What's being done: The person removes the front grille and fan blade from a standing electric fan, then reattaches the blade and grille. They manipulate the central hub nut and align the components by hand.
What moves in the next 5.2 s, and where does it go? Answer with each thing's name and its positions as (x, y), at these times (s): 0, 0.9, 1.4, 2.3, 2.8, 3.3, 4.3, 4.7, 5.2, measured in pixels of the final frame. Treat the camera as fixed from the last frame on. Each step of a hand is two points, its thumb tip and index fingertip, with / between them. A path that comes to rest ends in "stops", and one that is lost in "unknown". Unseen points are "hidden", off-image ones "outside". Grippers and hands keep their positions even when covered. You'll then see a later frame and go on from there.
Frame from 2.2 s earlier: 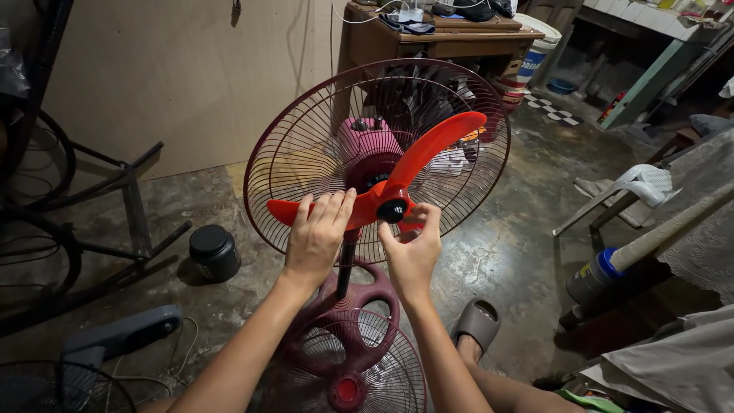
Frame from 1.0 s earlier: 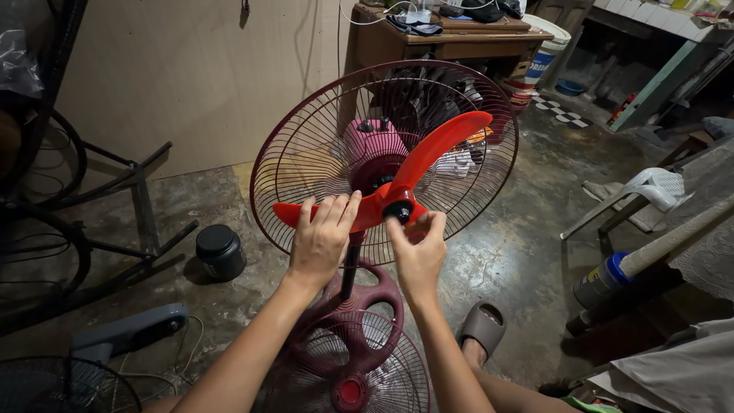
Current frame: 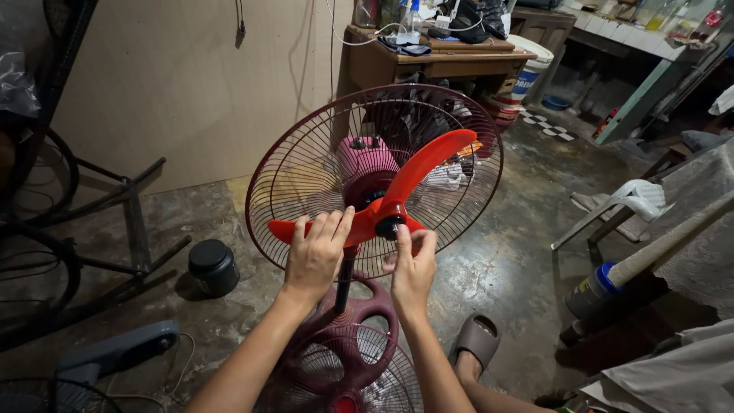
right hand: (402, 231)/(403, 239) (400, 221)/(398, 233) (393, 226)/(397, 234) (384, 230)/(409, 223) (412, 228)/(388, 241) (385, 238)/(404, 233) (398, 229)/(400, 240) (407, 231)/(392, 241) (398, 222)/(382, 243)

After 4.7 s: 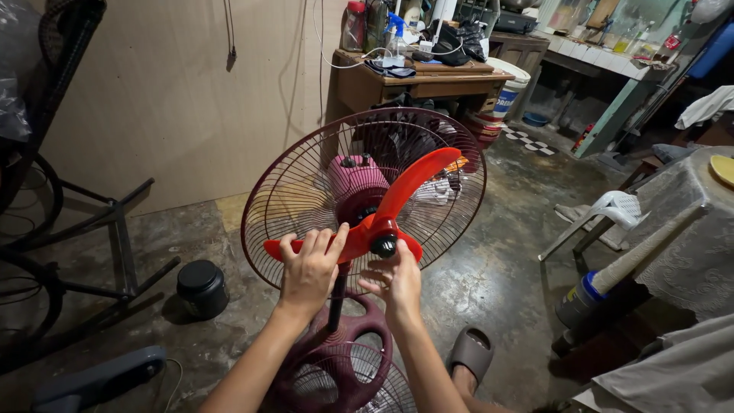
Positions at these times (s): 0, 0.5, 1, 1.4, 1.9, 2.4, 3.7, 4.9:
red three-blade fan propeller: (381, 233) (379, 230) (379, 232) (381, 231) (382, 228) (400, 284) (352, 410) (352, 410)
black round blade cap: (383, 244) (377, 242) (377, 251) (391, 288) (407, 234) (436, 272) outside hidden
left hand: (333, 261)/(343, 224) (333, 262)/(341, 223) (333, 261)/(342, 223) (334, 259)/(340, 225) (330, 256)/(341, 222) (346, 316)/(360, 270) (304, 393)/(308, 348) (300, 261)/(302, 255)
right hand: (396, 245)/(382, 256) (388, 237)/(373, 258) (392, 243)/(373, 261) (391, 266)/(399, 253) (382, 245)/(384, 218) (408, 291)/(409, 270) outside (394, 238)/(408, 224)

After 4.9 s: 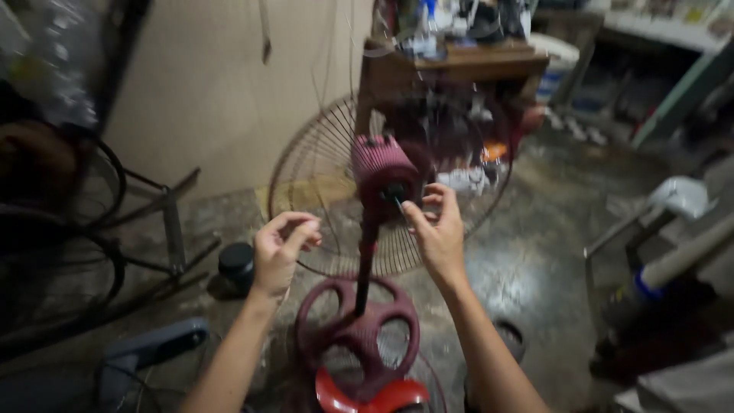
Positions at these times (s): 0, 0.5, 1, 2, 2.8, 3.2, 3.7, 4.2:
maroon wire rear fan grille: (392, 192) (391, 174) (386, 178) (377, 183) (378, 176) stops
black plastic grille lock nut: (393, 194) (401, 181) (391, 185) (383, 189) (392, 178) (393, 175) (389, 176) (387, 178)
left hand: (312, 226)/(315, 220) (285, 205)/(283, 194) (297, 202)/(293, 198) (294, 204)/(288, 203) (294, 197)/(286, 202) (294, 198)/(279, 222) (293, 196)/(283, 205) (293, 197)/(279, 220)
right hand: (412, 205)/(429, 192) (385, 177)/(410, 180) (374, 178)/(406, 174) (369, 182)/(401, 172) (377, 171)/(400, 179) stops

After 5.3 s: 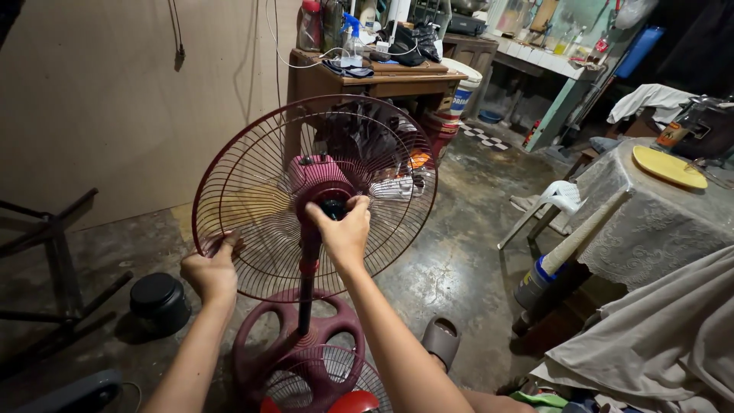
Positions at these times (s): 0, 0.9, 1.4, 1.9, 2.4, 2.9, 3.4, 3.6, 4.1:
left hand: (238, 230)/(224, 249) (235, 231)/(226, 237) stops
right hand: (316, 203)/(349, 202) (320, 204)/(349, 201) (331, 200)/(341, 213) (336, 199)/(346, 216) (336, 193)/(350, 209) (338, 198)/(340, 222) (335, 197)/(334, 221) (322, 212)/(347, 207) (322, 205)/(348, 204)

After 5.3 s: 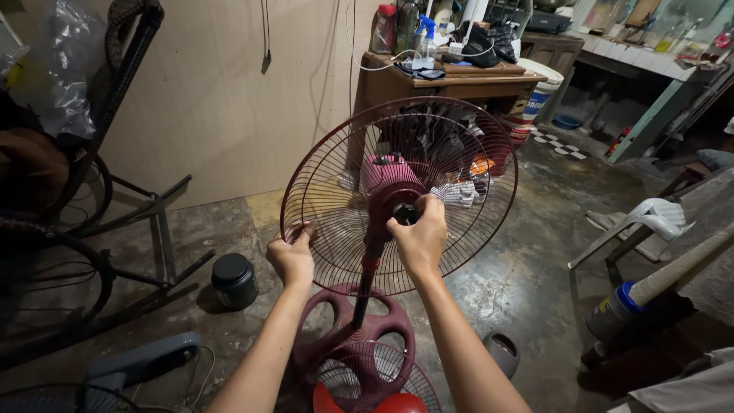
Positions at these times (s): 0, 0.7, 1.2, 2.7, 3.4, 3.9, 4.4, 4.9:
maroon wire rear fan grille: (398, 206) (399, 207) (413, 234) outside outside stops
black plastic grille lock nut: (405, 215) (516, 250) (556, 255) hidden outside outside stops
left hand: (314, 224)/(305, 230) (313, 226)/(304, 231) (305, 251)/(301, 250) outside outside (325, 411)/(327, 391) (359, 406)/(358, 383) outside/(348, 384)
right hand: (392, 219)/(417, 207) (507, 228)/(511, 226) (529, 245)/(525, 252) outside outside (398, 355)/(397, 355) (423, 382)/(421, 368) (408, 398)/(408, 378)

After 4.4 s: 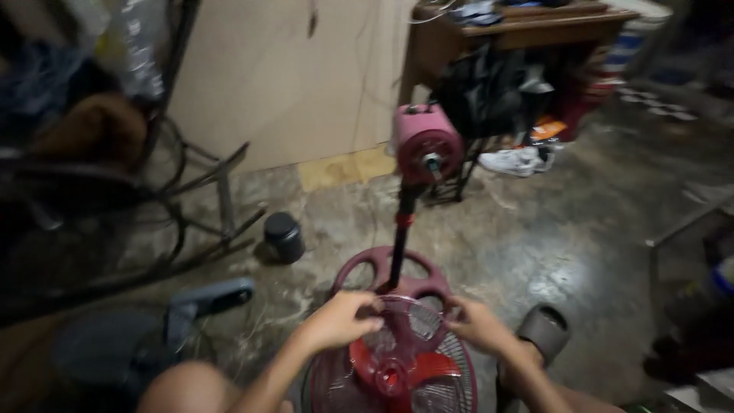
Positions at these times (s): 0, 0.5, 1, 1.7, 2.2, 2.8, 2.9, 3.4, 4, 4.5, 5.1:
black plastic grille lock nut: (425, 407) (425, 407) (425, 407) (425, 407) (425, 407) (425, 407) (425, 407) (425, 407) (425, 407) (433, 400) (447, 365)
left hand: (381, 321)/(382, 305) (375, 333)/(377, 311) (325, 243)/(366, 244) (313, 238)/(361, 238) (317, 239)/(361, 240) (323, 242)/(363, 242) (324, 242)/(363, 242) (328, 243)/(365, 244) (374, 328)/(366, 322) (322, 375)/(310, 381) (359, 323)/(354, 338)
right hand: (449, 320)/(448, 309) (432, 331)/(434, 315) (486, 259)/(434, 262) (507, 260)/(445, 250) (498, 261)/(438, 255) (495, 262)/(438, 258) (493, 262)/(437, 259) (489, 263)/(438, 263) (431, 331)/(434, 343) (413, 412)/(436, 398) (455, 353)/(445, 360)

